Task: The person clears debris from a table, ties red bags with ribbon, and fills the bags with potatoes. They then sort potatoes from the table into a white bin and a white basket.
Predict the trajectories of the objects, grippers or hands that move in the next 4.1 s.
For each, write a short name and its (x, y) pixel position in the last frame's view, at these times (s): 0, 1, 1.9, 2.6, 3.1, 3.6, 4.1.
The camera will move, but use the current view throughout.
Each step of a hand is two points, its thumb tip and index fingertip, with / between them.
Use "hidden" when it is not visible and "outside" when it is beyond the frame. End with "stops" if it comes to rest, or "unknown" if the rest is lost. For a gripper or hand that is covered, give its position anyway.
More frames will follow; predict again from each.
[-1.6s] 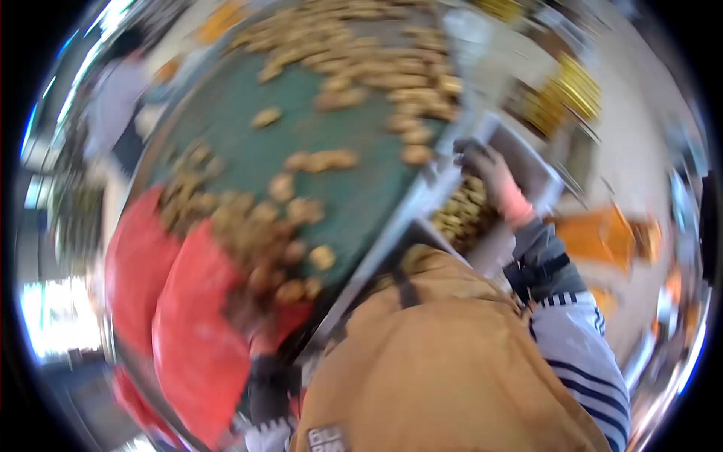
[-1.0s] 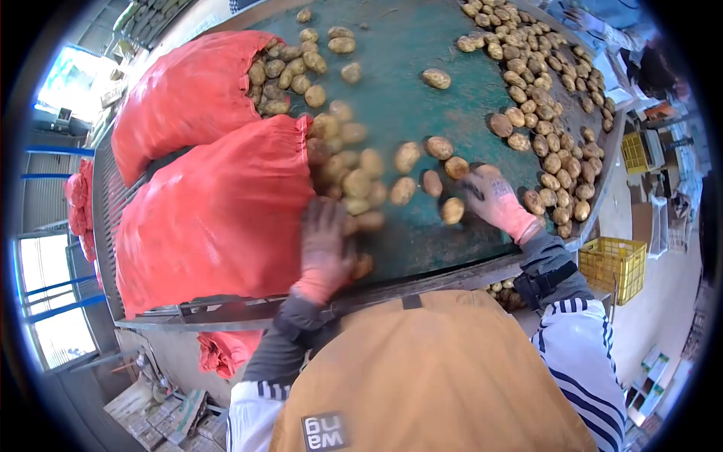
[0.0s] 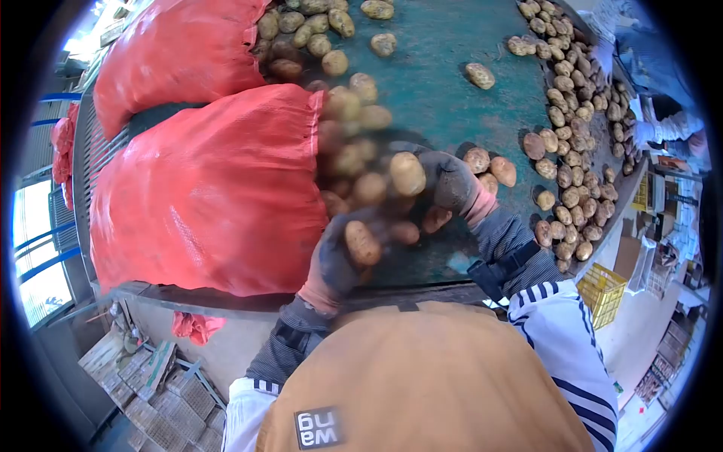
oval brown potato: (361, 243) (524, 351) hidden hidden hidden hidden hidden
yellow-brown potato: (407, 173) (514, 336) hidden hidden hidden hidden hidden
oval tan potato: hidden (529, 240) (529, 240) (521, 229) (506, 202) (461, 167) hidden
left hand: (340, 215)/(372, 212) (353, 254)/(382, 244) (392, 239)/(411, 233) (394, 263)/(406, 253) (372, 224)/(391, 217) (354, 225)/(357, 202) (433, 224)/(429, 200)
right hand: (418, 178)/(388, 162) (512, 338)/(512, 331) (474, 230)/(480, 218) (520, 237)/(529, 218) (500, 191)/(490, 169) (462, 187)/(453, 163) (504, 209)/(500, 191)

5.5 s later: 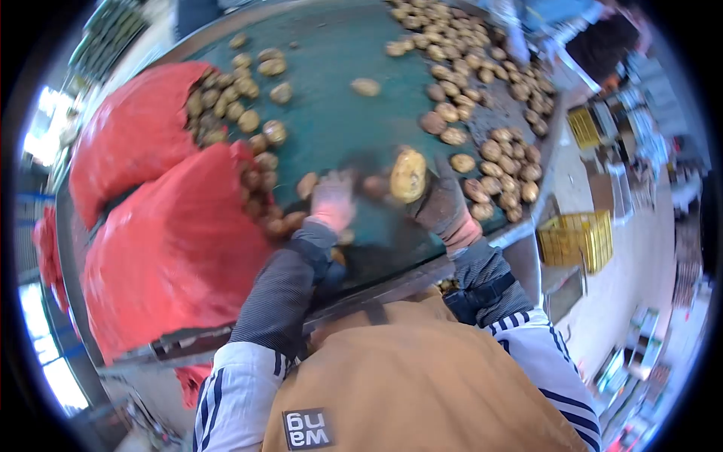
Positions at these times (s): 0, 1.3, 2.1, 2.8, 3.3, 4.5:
long tan potato: hidden hidden (305, 267) (309, 259) (318, 246) (336, 256)
pair of yellowish potatoes: hidden hidden (334, 254) (331, 258) (359, 256) hidden
left hand: (351, 198)/(347, 172) (296, 274)/(297, 273) (290, 232)/(294, 217) (315, 271)/(304, 242) (338, 269)/(323, 236) (330, 252)/(336, 236)
right hand: (425, 166)/(396, 158) (377, 284)/(361, 259) (370, 218)/(361, 188) (347, 260)/(335, 239) (359, 252)/(342, 233) (493, 266)/(491, 255)

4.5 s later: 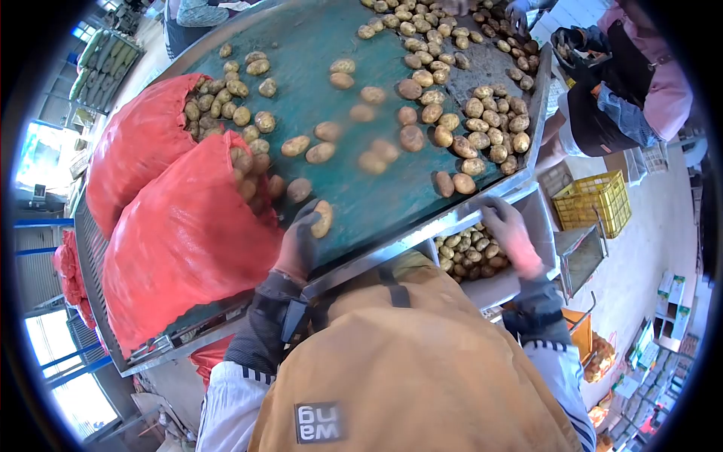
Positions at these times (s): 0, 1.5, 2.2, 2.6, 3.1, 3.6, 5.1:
pair of reddish potatoes: hidden (402, 154) (455, 213) (530, 320) hidden hidden hidden
oval tan potato: hidden hidden hidden (325, 152) (423, 186) (465, 244) hidden
left hand: (315, 214)/(323, 201) (286, 203)/(288, 193) (322, 160)/(324, 144) (332, 155)/(340, 155) (429, 207)/(428, 174) (348, 223)/(357, 205) (255, 157)/(255, 160)
right hand: (483, 212)/(482, 203) (384, 141)/(381, 138) (453, 215)/(435, 203) (522, 317)/(522, 308) (571, 289)/(568, 281) (458, 248)/(452, 233) (294, 97)/(295, 76)

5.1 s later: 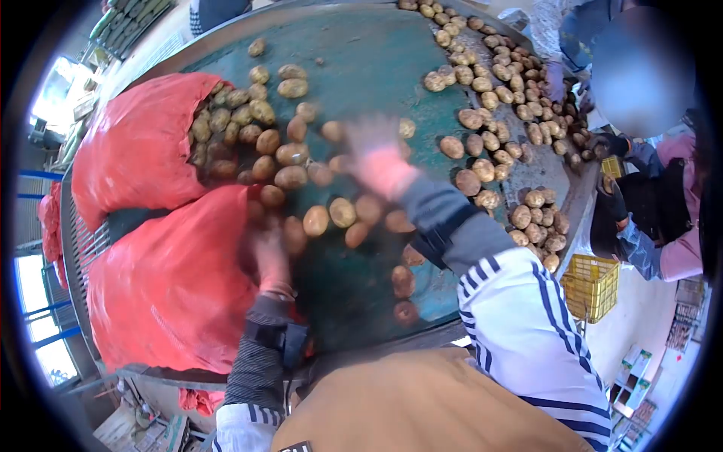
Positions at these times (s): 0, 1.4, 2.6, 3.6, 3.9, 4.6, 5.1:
round brown potato: hidden (311, 300) (499, 367) hidden hidden hidden hidden
large reddish potato: hidden hidden hidden (348, 273) (362, 268) hidden hidden
left hand: (275, 223)/(274, 224) (296, 295)/(313, 290) (289, 293)/(279, 272) (294, 288)/(286, 270) (294, 290)/(290, 271) (246, 307)/(277, 280) (257, 307)/(287, 296)
right hand: (337, 166)/(343, 134) (405, 271)/(400, 242) (517, 329)/(515, 333) (356, 289)/(345, 252) (365, 288)/(363, 249) (277, 234)/(272, 217) (327, 224)/(310, 202)

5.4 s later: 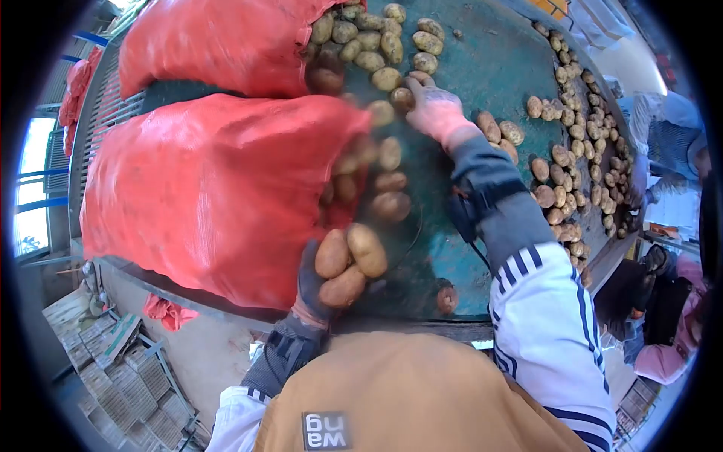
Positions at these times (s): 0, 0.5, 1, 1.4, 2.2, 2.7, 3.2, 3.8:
three large potatoes: (348, 263) (340, 277) (322, 296) (321, 306) outside outside hidden hidden
handful of potatoes: (407, 96) (439, 199) (420, 209) (361, 243) outside outside hidden hidden
left hand: (330, 246)/(361, 244) (304, 259)/(351, 247) (298, 259)/(305, 290) (303, 265)/(344, 295) outside outside (422, 429)/(433, 419) (333, 331)/(359, 314)
right hand: (412, 106)/(411, 81) (449, 177)/(417, 177) (406, 201)/(399, 182) (357, 263)/(362, 233) outside outside (424, 441)/(458, 438) (463, 433)/(468, 417)

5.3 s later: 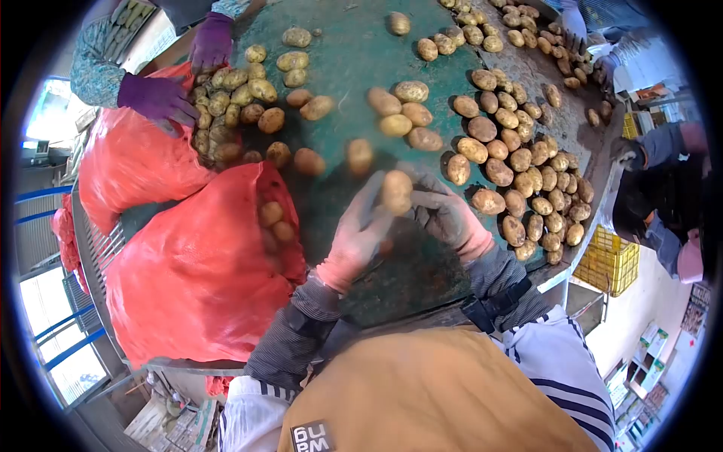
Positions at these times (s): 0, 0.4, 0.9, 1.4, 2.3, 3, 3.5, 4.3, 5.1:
oval tan potato: (396, 192) (430, 255) (526, 335) hidden hidden hidden hidden hidden hidden
large tan potato: hidden hidden hidden hidden (505, 218) (515, 231) (510, 236) hidden hidden
left hand: (389, 213)/(383, 181) (418, 272)/(413, 226) (333, 298)/(314, 263) (332, 271)/(325, 248) (358, 266)/(349, 228) (341, 279)/(332, 252) (318, 292)/(312, 268) (373, 284)/(372, 261) (301, 256)/(327, 252)
right hand: (414, 193)/(400, 168) (434, 266)/(416, 244) (532, 324)/(536, 319) (462, 150)/(462, 131) (461, 267)/(446, 258) (506, 247)/(524, 225) (538, 234)/(514, 232) (461, 294)/(454, 280) (411, 227)/(408, 204)

